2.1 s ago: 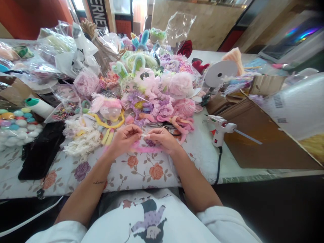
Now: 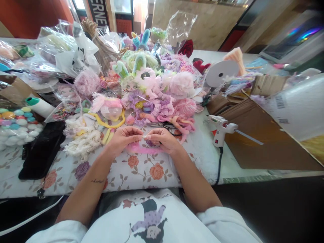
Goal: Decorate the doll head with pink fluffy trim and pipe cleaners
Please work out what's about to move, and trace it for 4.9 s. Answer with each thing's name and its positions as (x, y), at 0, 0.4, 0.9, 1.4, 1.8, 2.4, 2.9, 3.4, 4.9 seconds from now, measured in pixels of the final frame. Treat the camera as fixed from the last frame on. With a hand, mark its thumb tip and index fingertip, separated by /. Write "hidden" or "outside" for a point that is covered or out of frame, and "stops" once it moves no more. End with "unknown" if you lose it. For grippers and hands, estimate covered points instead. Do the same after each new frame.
white cord with pink pom-poms: (143, 137) (141, 137) (140, 138) (140, 136) (139, 136) (136, 135) (137, 135) (116, 118) (125, 122)
left hand: (143, 137)/(142, 134) (142, 133)/(142, 133) (139, 130)/(140, 132) (142, 134)/(141, 136) (141, 133)/(139, 136) (137, 131)/(135, 134) (138, 132)/(137, 134) (117, 116)/(116, 117) (125, 121)/(125, 121)
right hand: (146, 137)/(147, 139) (146, 137)/(147, 139) (147, 136)/(148, 138) (147, 136)/(147, 137) (147, 135)/(144, 132) (147, 132)/(146, 130) (150, 126)/(149, 129) (130, 122)/(134, 121) (134, 129)/(134, 129)

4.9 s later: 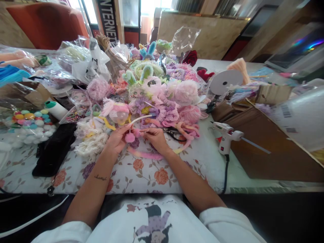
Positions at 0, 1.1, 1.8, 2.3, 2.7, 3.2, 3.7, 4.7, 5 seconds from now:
white cord with pink pom-poms: (132, 126) (138, 137) (139, 137) (139, 138) (140, 138) (139, 138) (145, 134) stops
left hand: (132, 125)/(132, 125) (144, 132)/(141, 135) (144, 133)/(143, 136) (144, 133)/(142, 136) (144, 133)/(142, 136) (144, 134)/(142, 138) (148, 141)/(146, 133) (146, 136)/(146, 134) (146, 136)/(146, 135)
right hand: (140, 133)/(140, 133) (150, 133)/(149, 135) (150, 134)/(149, 135) (149, 134)/(147, 135) stops

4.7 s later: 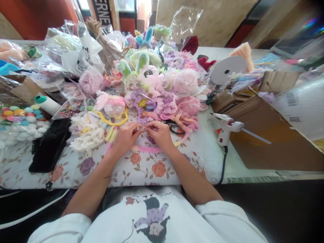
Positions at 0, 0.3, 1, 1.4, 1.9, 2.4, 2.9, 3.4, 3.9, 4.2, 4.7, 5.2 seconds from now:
white cord with pink pom-poms: (143, 127) (143, 127) (142, 127) (142, 127) (142, 128) (142, 127) (141, 125) (130, 125) (127, 124) (127, 119) (126, 119) (126, 122)
black-handled scissors: (173, 126) (173, 126) (173, 126) (173, 126) (173, 126) (173, 126) (173, 126) (173, 126) (169, 124) (167, 124) (183, 107) (163, 125)
left hand: (143, 129)/(143, 128) (143, 129)/(142, 129) (142, 129)/(141, 131) (142, 128)/(143, 128) (142, 129)/(143, 130) (142, 128)/(144, 129) (140, 126)/(141, 128) (131, 118)/(131, 120) (129, 118)/(128, 120) (124, 117)/(126, 117) (123, 117)/(125, 118) (126, 117)/(126, 121)
right hand: (144, 128)/(144, 129) (144, 128)/(144, 129) (144, 129)/(144, 130) (145, 129)/(143, 130) (144, 130)/(141, 130) (144, 128)/(141, 127) (143, 129)/(141, 124) (170, 120)/(168, 119) (176, 126)/(170, 121) (175, 127)/(172, 122) (179, 111)/(176, 111) (164, 124)/(167, 137)

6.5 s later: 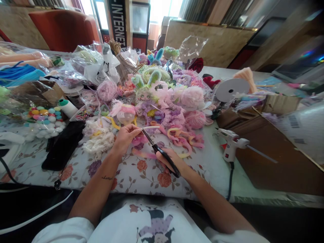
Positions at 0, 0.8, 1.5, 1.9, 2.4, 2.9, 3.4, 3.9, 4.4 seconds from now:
white cord with pink pom-poms: (140, 133) (140, 133) (141, 133) (139, 134) (147, 137) (149, 138) (148, 138) (150, 135) (150, 136)
black-handled scissors: (158, 150) (157, 150) (158, 151) (170, 146) (179, 142) stops
left hand: (142, 129)/(140, 131) (142, 129)/(140, 131) (143, 130)/(141, 132) (141, 127)/(140, 129) (149, 132)/(148, 133) (151, 137)/(148, 135) (149, 131)/(149, 134) (149, 136)/(150, 134) (151, 137)/(153, 134)
right hand: (152, 156)/(163, 161) (151, 155)/(161, 161) (151, 156)/(162, 163) (166, 148)/(172, 151) (151, 136)/(153, 133) (151, 138)/(151, 134) (152, 135)/(152, 138) (152, 136)/(149, 136) (152, 137)/(149, 136)

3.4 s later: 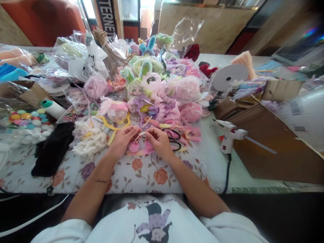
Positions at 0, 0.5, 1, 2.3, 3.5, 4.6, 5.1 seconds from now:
left hand: (141, 129)/(142, 131) (142, 134)/(143, 132) (144, 134)/(147, 132) (145, 133)/(145, 134) (144, 135)/(142, 138) stops

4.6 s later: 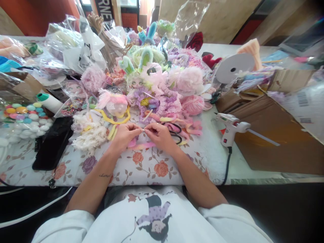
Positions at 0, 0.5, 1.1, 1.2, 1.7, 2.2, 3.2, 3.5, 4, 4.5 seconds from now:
white cord with pink pom-poms: (141, 130) (141, 131) (140, 134) (141, 133) (141, 133) (139, 134) (138, 135) stops
white hot glue gun: (232, 126) (232, 126) (232, 126) (232, 126) (232, 126) (232, 126) (232, 125) (216, 140) (162, 145) (161, 144)
left hand: (144, 129)/(140, 132) (144, 129)/(141, 132) (144, 125)/(145, 128) (145, 128)/(144, 129) (144, 131)/(142, 133) (140, 131)/(136, 135) stops
right hand: (145, 129)/(144, 132) (144, 130)/(145, 131) (146, 129)/(150, 132) (146, 128)/(150, 132) (145, 130)/(149, 132) (143, 132)/(143, 131) (220, 132)/(229, 135) (198, 145)/(197, 144) (156, 152)/(157, 157) (155, 152)/(157, 159)

